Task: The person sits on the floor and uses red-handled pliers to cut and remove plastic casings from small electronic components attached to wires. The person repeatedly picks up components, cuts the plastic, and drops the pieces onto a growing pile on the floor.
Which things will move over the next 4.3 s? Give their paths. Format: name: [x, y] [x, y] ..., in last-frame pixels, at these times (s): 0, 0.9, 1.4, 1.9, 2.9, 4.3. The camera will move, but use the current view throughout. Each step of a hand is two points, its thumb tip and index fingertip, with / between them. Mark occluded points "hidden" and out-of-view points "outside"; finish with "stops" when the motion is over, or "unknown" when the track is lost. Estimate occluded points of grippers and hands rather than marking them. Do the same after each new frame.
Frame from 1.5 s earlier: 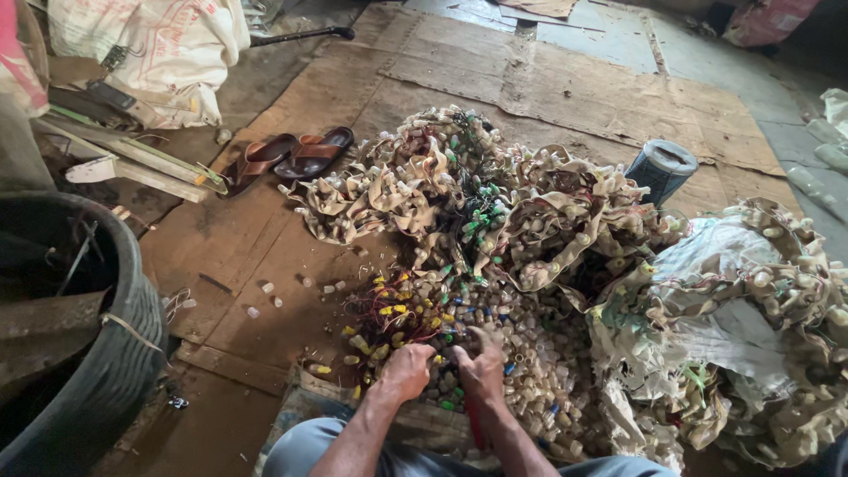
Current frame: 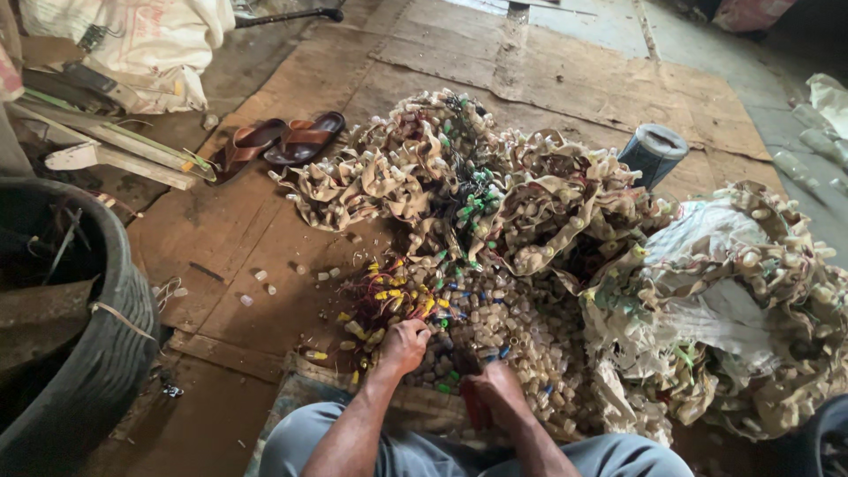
red-handled pliers: [472, 384] [465, 365] [459, 362] [460, 354] [486, 370] [509, 379]
bundle of red wires with yellow light sockets: [384, 305] [388, 303] [391, 302] [391, 301] [393, 300] [376, 330]
left hand: [429, 331]/[426, 332] [428, 322]/[425, 323] [427, 323]/[425, 323] [429, 327]/[427, 327] [408, 335]/[403, 328] [421, 349]/[433, 335]
right hand: [471, 386]/[478, 390] [468, 394]/[467, 373] [453, 406]/[457, 382] [450, 382]/[462, 385] [468, 383]/[477, 397] [441, 335]/[440, 352]

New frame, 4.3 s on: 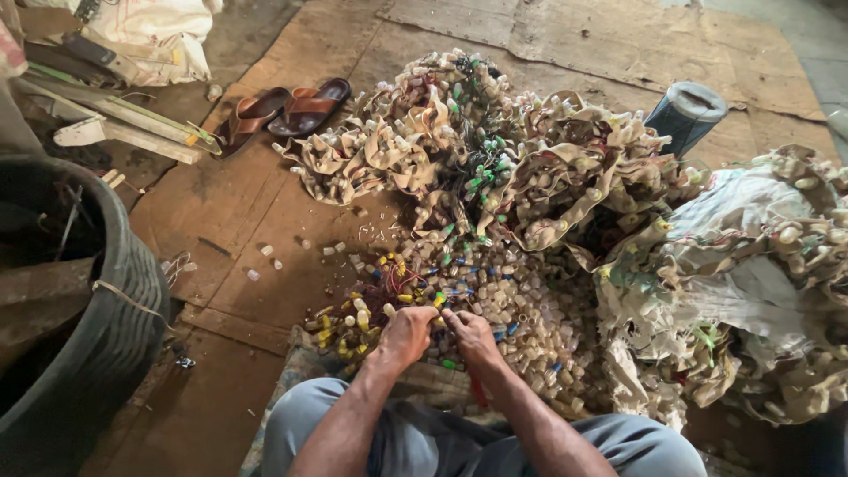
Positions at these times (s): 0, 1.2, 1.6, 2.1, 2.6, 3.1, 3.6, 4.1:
red-handled pliers: [477, 384] [477, 384] [477, 384] [477, 384] [477, 384] [477, 384] [477, 384] [448, 351]
left hand: [424, 324]/[436, 310] [420, 327]/[428, 320] [423, 320]/[431, 313] [413, 311]/[420, 307] [423, 316]/[430, 306] [426, 323]/[437, 308] [434, 314]/[434, 308] [429, 301]/[428, 299]
right hand: [445, 310]/[445, 327] [450, 327]/[446, 316] [444, 319]/[443, 310] [455, 311]/[450, 308] [453, 318]/[450, 309] [446, 323]/[443, 319] [451, 309]/[448, 311] [470, 365]/[482, 374]

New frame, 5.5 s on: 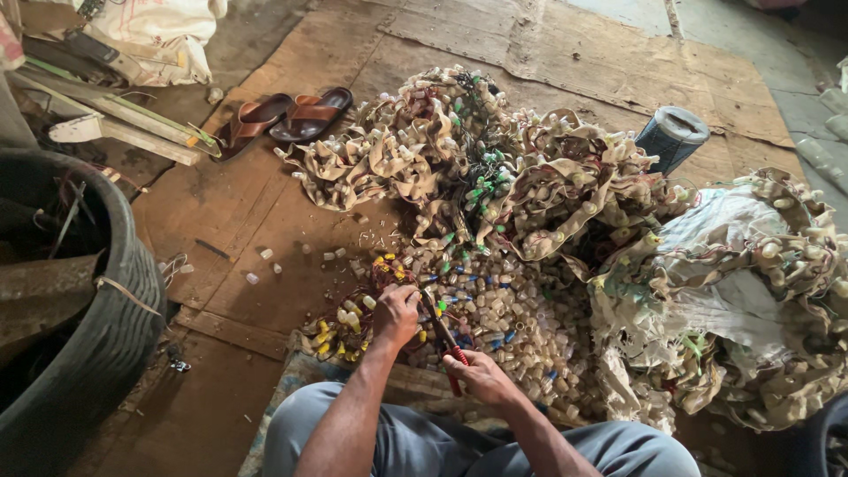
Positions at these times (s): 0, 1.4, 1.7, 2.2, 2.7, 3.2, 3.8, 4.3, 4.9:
red-handled pliers: [447, 343] [447, 334] [476, 330] [472, 342] [470, 354] [470, 354] [470, 354] [470, 354] [472, 339]
bundle of red wires with yellow light sockets: [367, 306] [367, 308] [367, 313] [366, 310] [371, 313] [373, 311] [374, 301] [385, 301] [383, 306]
left hand: [418, 293]/[416, 291] [423, 297]/[422, 300] [425, 306]/[424, 311] [419, 297]/[417, 295] [426, 320]/[426, 317] [422, 308]/[421, 308] [402, 291]/[401, 287] [347, 263]/[344, 257] [382, 295]/[374, 295]
right hand: [445, 358]/[453, 376] [444, 349]/[449, 367] [464, 328]/[467, 352] [464, 346]/[470, 357] [289, 367]/[283, 353] [403, 351]/[387, 357] [483, 363]/[469, 356] [544, 370]/[533, 352] [467, 360]/[470, 358]

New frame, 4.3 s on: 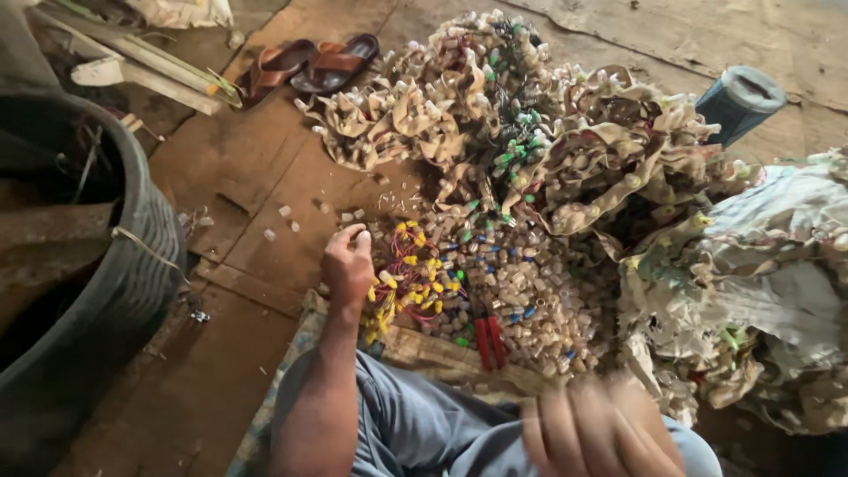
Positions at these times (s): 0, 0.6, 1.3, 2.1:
red-handled pliers: [485, 329] [490, 319] [501, 291] [490, 372]
bundle of red wires with yellow light sockets: [401, 276] [399, 280] [385, 282] [382, 286]
left hand: [364, 234]/[361, 228] [398, 269]/[390, 269] [443, 289]/[448, 265] [455, 302]/[455, 294]
right hand: [564, 366]/[554, 345] [483, 341]/[486, 338] [487, 320]/[492, 308] [476, 309]/[479, 316]

